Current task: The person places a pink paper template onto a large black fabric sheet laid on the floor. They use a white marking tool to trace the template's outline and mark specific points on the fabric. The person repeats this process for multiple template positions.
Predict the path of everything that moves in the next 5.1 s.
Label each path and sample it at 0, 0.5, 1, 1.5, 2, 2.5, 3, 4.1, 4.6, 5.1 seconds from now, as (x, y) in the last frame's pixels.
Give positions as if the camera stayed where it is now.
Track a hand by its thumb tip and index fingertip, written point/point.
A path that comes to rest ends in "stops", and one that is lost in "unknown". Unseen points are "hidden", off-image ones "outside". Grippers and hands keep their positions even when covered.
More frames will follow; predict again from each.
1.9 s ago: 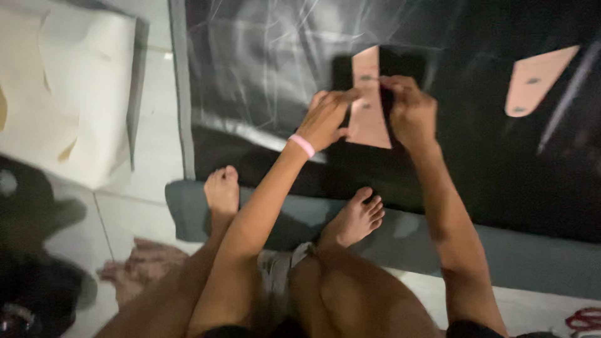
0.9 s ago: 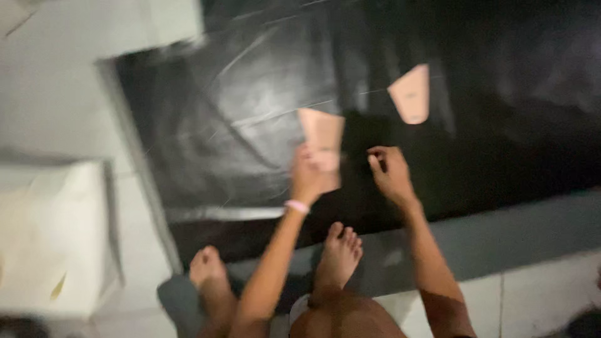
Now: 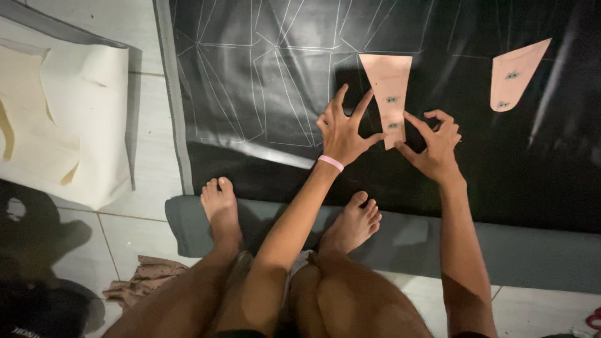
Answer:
thin white marking tool: hidden hidden hidden hidden hidden (415, 55) (409, 143) (402, 128) (400, 103) (400, 102)
left hand: (385, 138)/(371, 92) (385, 139)/(374, 94) (387, 143)/(373, 94) (399, 140)/(403, 119) (397, 142)/(401, 129) (398, 121)/(396, 106) (391, 124)/(396, 108) (388, 142)/(386, 96) stops
right hand: (398, 147)/(406, 115) (398, 147)/(407, 117) (400, 147)/(408, 117) (408, 150)/(392, 142) (393, 95)/(386, 82) (426, 61)/(421, 60) (431, 160)/(417, 147) (420, 132)/(412, 125) (419, 110)/(412, 103) (421, 109)/(416, 106)

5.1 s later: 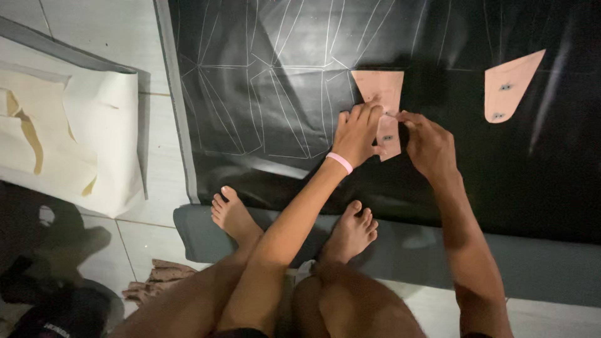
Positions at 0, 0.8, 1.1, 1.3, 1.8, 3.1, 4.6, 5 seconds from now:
long flared pink paper template: (383, 108) (369, 82) (410, 116) (420, 128) (434, 123) (419, 120) stops
short rounded pink paper template: (508, 85) (508, 85) (508, 85) (508, 85) (541, 40) stops
thin white marking tool: (393, 115) hidden hidden hidden hidden hidden (418, 85) (439, 70)
left hand: (382, 153)/(381, 109) (386, 67)/(367, 57) (419, 139)/(415, 119) (428, 157)/(433, 129) (424, 146)/(431, 125) (405, 148)/(408, 112) (437, 139)/(431, 120) (416, 139)/(426, 131)
right hand: (413, 122)/(408, 119) (533, 251)/(526, 244) (485, 235)/(509, 223) (482, 161)/(499, 142) (527, 72)/(538, 48) (430, 162)/(440, 138) (431, 83)/(425, 84) (460, 68)/(452, 67)

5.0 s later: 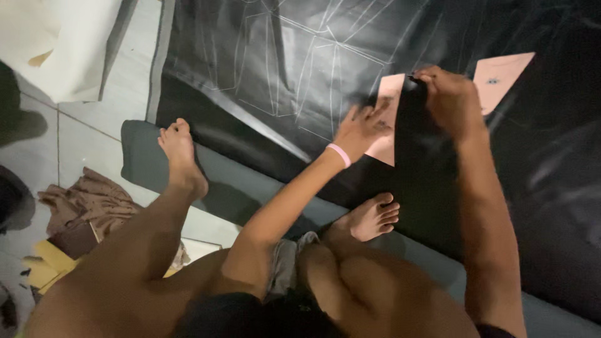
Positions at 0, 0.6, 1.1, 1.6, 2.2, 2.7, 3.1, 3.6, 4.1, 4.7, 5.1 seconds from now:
long flared pink paper template: (385, 120) (383, 121) (383, 120) (384, 120) (383, 120) (409, 121) (420, 123) (418, 121) (418, 121) (420, 120) (415, 117)
thin white marking tool: (412, 77) (402, 112) (394, 139) (389, 126) (395, 101) hidden hidden hidden hidden hidden hidden
left hand: (375, 136)/(386, 132) (360, 145)/(380, 135) (363, 144)/(383, 108) (363, 142)/(380, 110) (366, 135)/(398, 124) (404, 133)/(395, 105) (402, 157)/(406, 113) (401, 158)/(407, 113) (399, 163)/(407, 117) (407, 156)/(416, 138) (415, 151)/(422, 135)
right hand: (429, 80)/(423, 77) (386, 177)/(376, 168) (409, 153)/(401, 145) (404, 133)/(396, 127) (409, 110)/(404, 103) (433, 161)/(447, 148) (411, 166)/(428, 145) (411, 167)/(426, 145) (412, 168)/(428, 146) (413, 173)/(404, 164) (427, 102)/(426, 94)

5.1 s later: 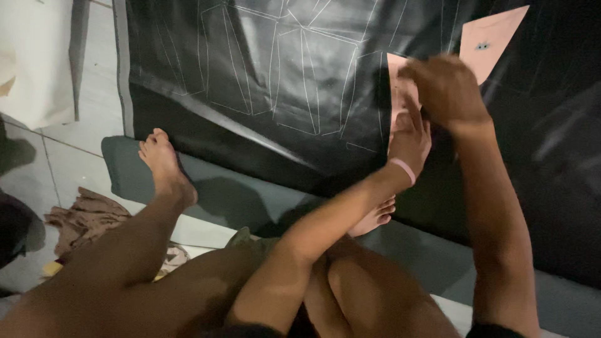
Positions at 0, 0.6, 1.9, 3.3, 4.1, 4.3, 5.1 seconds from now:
long flared pink paper template: (403, 96) (405, 96) (406, 100) (432, 130) (435, 124) stops
thin white marking tool: hidden (445, 75) (411, 134) hidden hidden hidden hidden
left hand: (406, 133)/(412, 115) (397, 132)/(412, 113) (389, 148)/(400, 91) (423, 139)/(419, 111) (414, 146)/(428, 109) (413, 146)/(428, 109) (412, 155)/(426, 112)
right hand: (410, 79)/(408, 71) (470, 85)/(459, 82) (429, 140)/(422, 132) (491, 119)/(508, 100) (428, 171)/(447, 150) (429, 170)/(446, 151) (435, 170)/(452, 151)

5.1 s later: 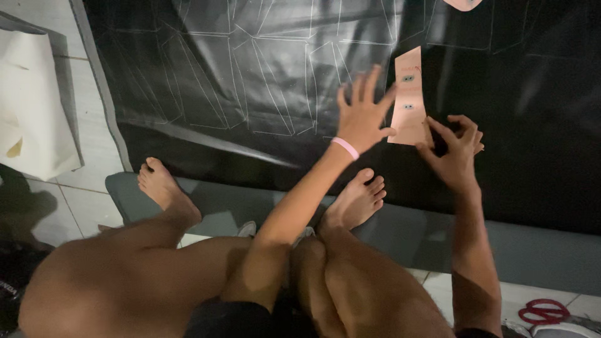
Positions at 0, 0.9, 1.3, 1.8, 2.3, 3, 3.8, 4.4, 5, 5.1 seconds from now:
long flared pink paper template: (408, 100) (411, 100) (410, 102) (409, 102) (409, 101) (409, 101) (410, 104) (375, 84) (449, 88) (448, 88)
thin white marking tool: hidden hidden (404, 55) (411, 105) (417, 147) (417, 108) (418, 78) hidden hidden hidden
left hand: (391, 135)/(395, 90) (406, 137)/(421, 122) (416, 123)/(419, 105) (392, 124)/(409, 114) (391, 134)/(404, 86) (393, 135)/(404, 86) (392, 130)/(430, 90) (380, 93)/(367, 80) (436, 132)/(429, 80) (436, 132)/(428, 78)
right hand: (420, 146)/(434, 123) (411, 132)/(407, 129) (427, 54)/(416, 56) (441, 129)/(429, 120) (437, 159)/(425, 151) (434, 115)/(426, 112) (441, 76)/(430, 78) (530, 116)/(511, 117) (442, 128)/(469, 97) (445, 130)/(466, 100)

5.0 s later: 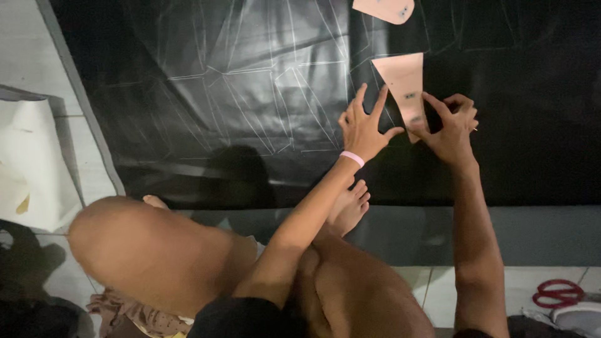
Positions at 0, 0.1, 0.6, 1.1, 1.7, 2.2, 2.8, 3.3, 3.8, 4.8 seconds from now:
thin white marking tool: hidden hidden hidden hidden hidden hidden hidden (437, 55) (429, 146) (421, 120)
left hand: (404, 132)/(386, 87) (404, 132)/(385, 85) (407, 132)/(386, 86) (409, 132)/(391, 86) (413, 129)/(409, 118) (419, 130)/(422, 111) (414, 138)/(418, 123) (416, 112)/(415, 103) (407, 135)/(408, 112) (407, 135)/(397, 99)
right hand: (409, 127)/(425, 95) (412, 129)/(424, 98) (412, 139)/(422, 105) (410, 140)/(421, 105) (442, 106)/(453, 91) (425, 151)/(412, 137) (398, 75)/(397, 67) (455, 51)/(446, 55) (449, 154)/(440, 150) (441, 126)/(428, 124)

